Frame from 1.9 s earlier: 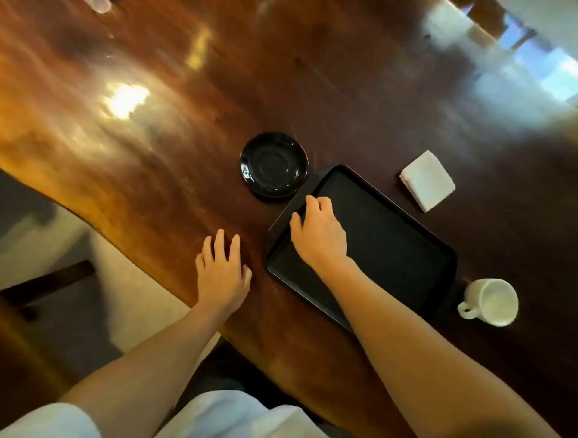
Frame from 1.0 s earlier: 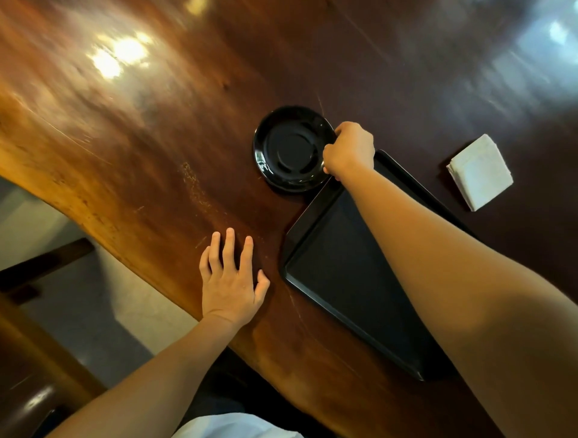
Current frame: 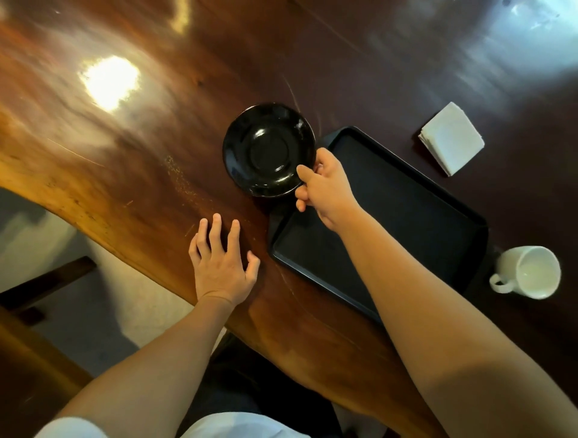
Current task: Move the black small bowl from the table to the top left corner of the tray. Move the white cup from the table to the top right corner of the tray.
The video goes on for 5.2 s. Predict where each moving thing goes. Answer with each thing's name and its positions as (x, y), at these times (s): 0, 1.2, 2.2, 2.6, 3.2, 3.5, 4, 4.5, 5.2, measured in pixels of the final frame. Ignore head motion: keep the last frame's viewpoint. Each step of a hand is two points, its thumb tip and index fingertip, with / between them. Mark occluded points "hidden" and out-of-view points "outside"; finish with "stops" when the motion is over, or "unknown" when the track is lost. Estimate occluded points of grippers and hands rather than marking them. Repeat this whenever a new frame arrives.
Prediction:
small black bowl: (269, 150) (365, 189) (362, 190) (358, 185) stops
left hand: (251, 249)/(233, 224) (251, 247)/(232, 223) (251, 248)/(232, 223) (251, 248)/(232, 223) (254, 249)/(233, 223) (280, 283)/(257, 260) (333, 329)/(314, 302) (337, 336)/(320, 308) (337, 335)/(320, 307)
right hand: (300, 171)/(305, 168) (381, 217)/(384, 216) (382, 213)/(384, 219) (375, 212)/(379, 219) (386, 242)/(382, 236) (422, 279)/(415, 276) (504, 324)/(493, 320) (521, 307)/(514, 307) (510, 291)/(494, 286)

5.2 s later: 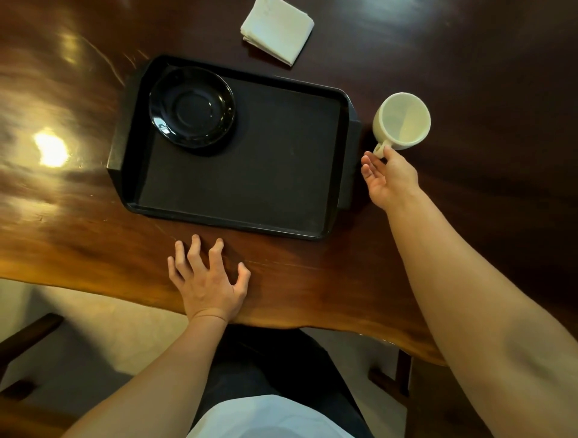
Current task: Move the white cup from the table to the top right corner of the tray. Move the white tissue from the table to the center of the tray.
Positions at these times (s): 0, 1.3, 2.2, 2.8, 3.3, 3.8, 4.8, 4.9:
white cup: (402, 121) (315, 117) (306, 122) stops
folded white tissue: (277, 30) (277, 30) (277, 30) (277, 30) (277, 27) (277, 24) (236, 157) (240, 171)
right hand: (381, 147)/(375, 152) (310, 149)/(303, 152) (322, 146)/(326, 147) (283, 52)/(294, 44) unknown

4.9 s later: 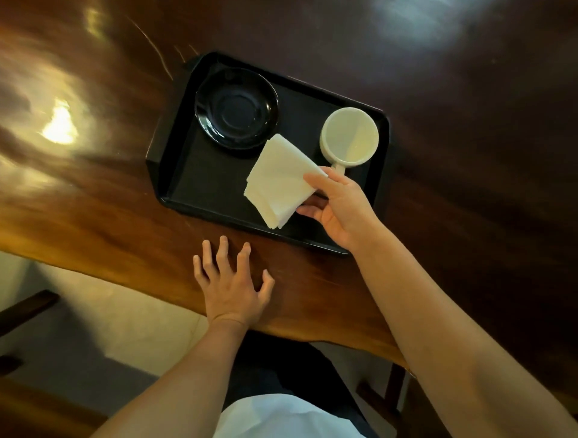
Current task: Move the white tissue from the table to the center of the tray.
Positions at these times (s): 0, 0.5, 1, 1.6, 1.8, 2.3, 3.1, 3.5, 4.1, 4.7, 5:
small black bowl: (237, 108) (237, 108) (237, 108) (237, 108) (237, 108) (237, 108) (237, 108) (237, 108) (237, 108) (234, 103) (233, 97)
white cup: (349, 137) (349, 137) (349, 137) (349, 137) (349, 137) (356, 130) (375, 124) stops
folded white tissue: (284, 181) (285, 195) stops
right hand: (305, 176)/(302, 170) (311, 186)/(311, 183) (313, 197)/(315, 190) (343, 185)/(348, 181) (335, 173)/(336, 176) (341, 165)/(339, 168) (359, 156)/(357, 161) (358, 165)/(364, 169) (278, 155)/(272, 160) (254, 140)/(252, 146) (252, 134)/(254, 139)

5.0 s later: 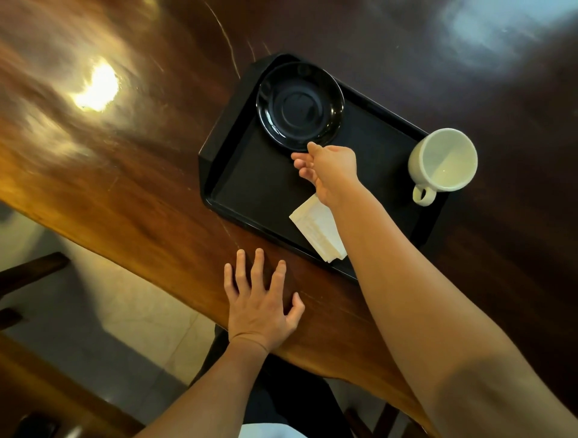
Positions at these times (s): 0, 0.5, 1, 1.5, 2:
folded white tissue: (323, 226) (323, 226) (332, 214) (345, 194) (345, 192)
right hand: (312, 148)/(311, 153) (334, 215)/(339, 194) (322, 240)/(311, 213) (338, 217)/(326, 187) (338, 220)/(327, 185)

